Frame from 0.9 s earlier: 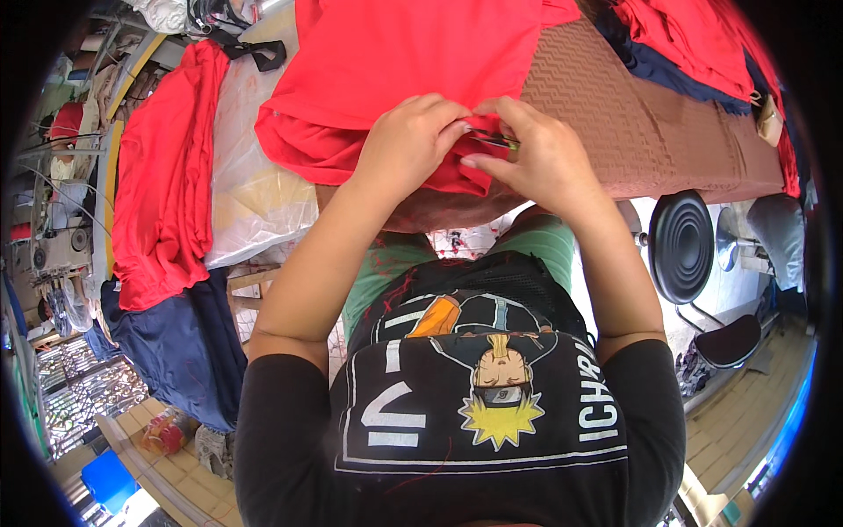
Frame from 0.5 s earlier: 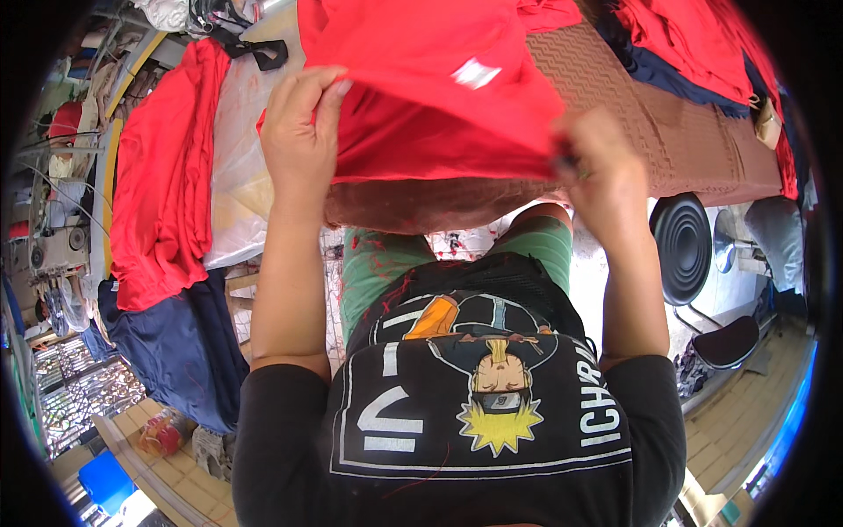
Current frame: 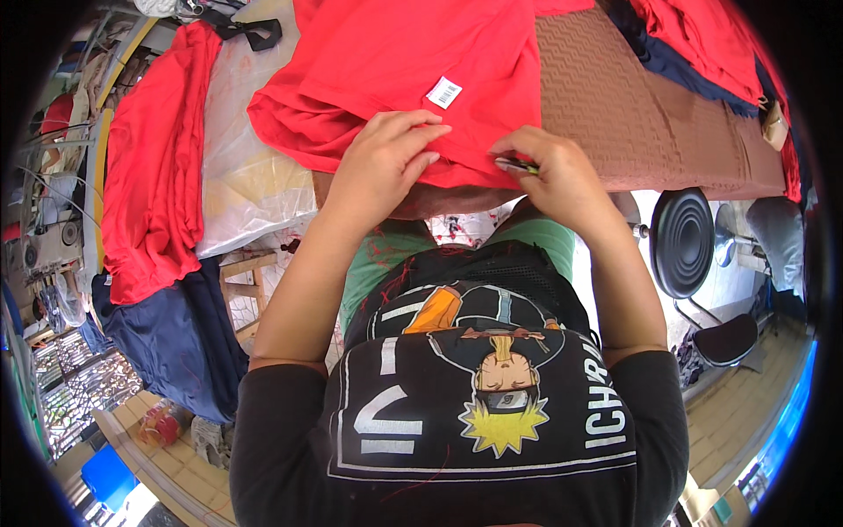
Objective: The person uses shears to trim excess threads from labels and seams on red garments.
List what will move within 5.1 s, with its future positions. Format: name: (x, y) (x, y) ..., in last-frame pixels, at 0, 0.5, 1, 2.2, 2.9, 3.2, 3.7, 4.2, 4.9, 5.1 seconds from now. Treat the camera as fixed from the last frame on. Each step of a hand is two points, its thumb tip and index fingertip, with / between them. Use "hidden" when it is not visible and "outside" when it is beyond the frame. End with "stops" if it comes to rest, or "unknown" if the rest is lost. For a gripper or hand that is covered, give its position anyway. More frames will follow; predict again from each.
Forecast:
red garment with white label: (411, 76) (411, 85) (403, 87) (403, 88) (401, 88) (399, 89) (400, 89) (397, 84) (425, 91) (421, 82)
small black thread snips: (518, 165) (514, 146) (452, 136) (458, 135) (455, 143) (444, 151) (431, 143) (459, 105) (618, 162) (602, 136)
left hand: (429, 150)/(442, 127) (367, 157)/(364, 149) (423, 154)/(415, 139) (421, 155)/(409, 130) (410, 158)/(407, 149) (407, 164)/(411, 153) (405, 168)/(414, 157) (340, 209)/(344, 208) (364, 102)/(360, 120) (404, 65)/(394, 74)
right hand: (520, 169)/(500, 150) (508, 158)/(507, 135) (447, 143)/(447, 130) (456, 144)/(451, 128) (458, 156)/(452, 132) (451, 162)/(441, 136) (452, 159)/(435, 137) (469, 122)/(459, 101) (579, 157)/(577, 167) (572, 136)/(571, 143)

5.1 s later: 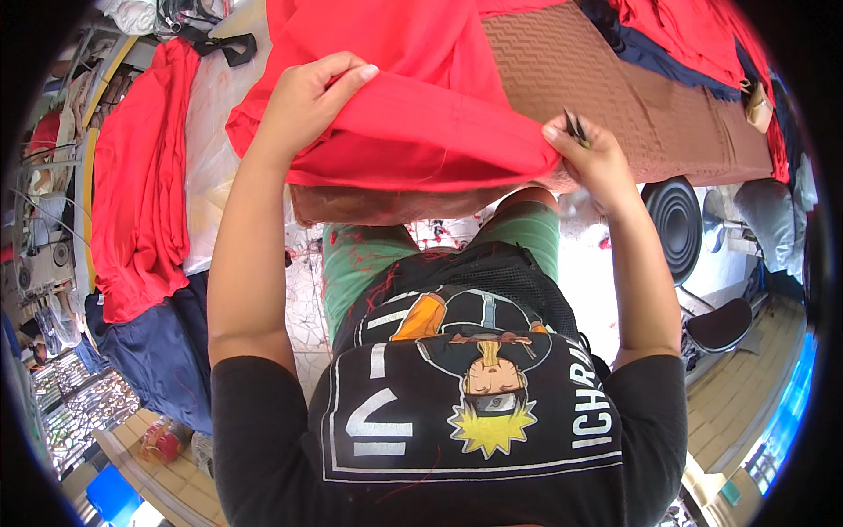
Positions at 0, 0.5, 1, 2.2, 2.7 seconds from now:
small black thread snips: (576, 129) (491, 123) (498, 132) (475, 141) (494, 114)
left hand: (372, 74)/(364, 83) (457, 140)/(450, 117) (439, 125)/(438, 114) (437, 119)/(435, 122) (321, 158)/(374, 189)
right hand: (545, 132)/(544, 139) (485, 128)/(484, 108) (489, 135)/(488, 121) (476, 148)/(471, 132) (497, 123)/(494, 106)

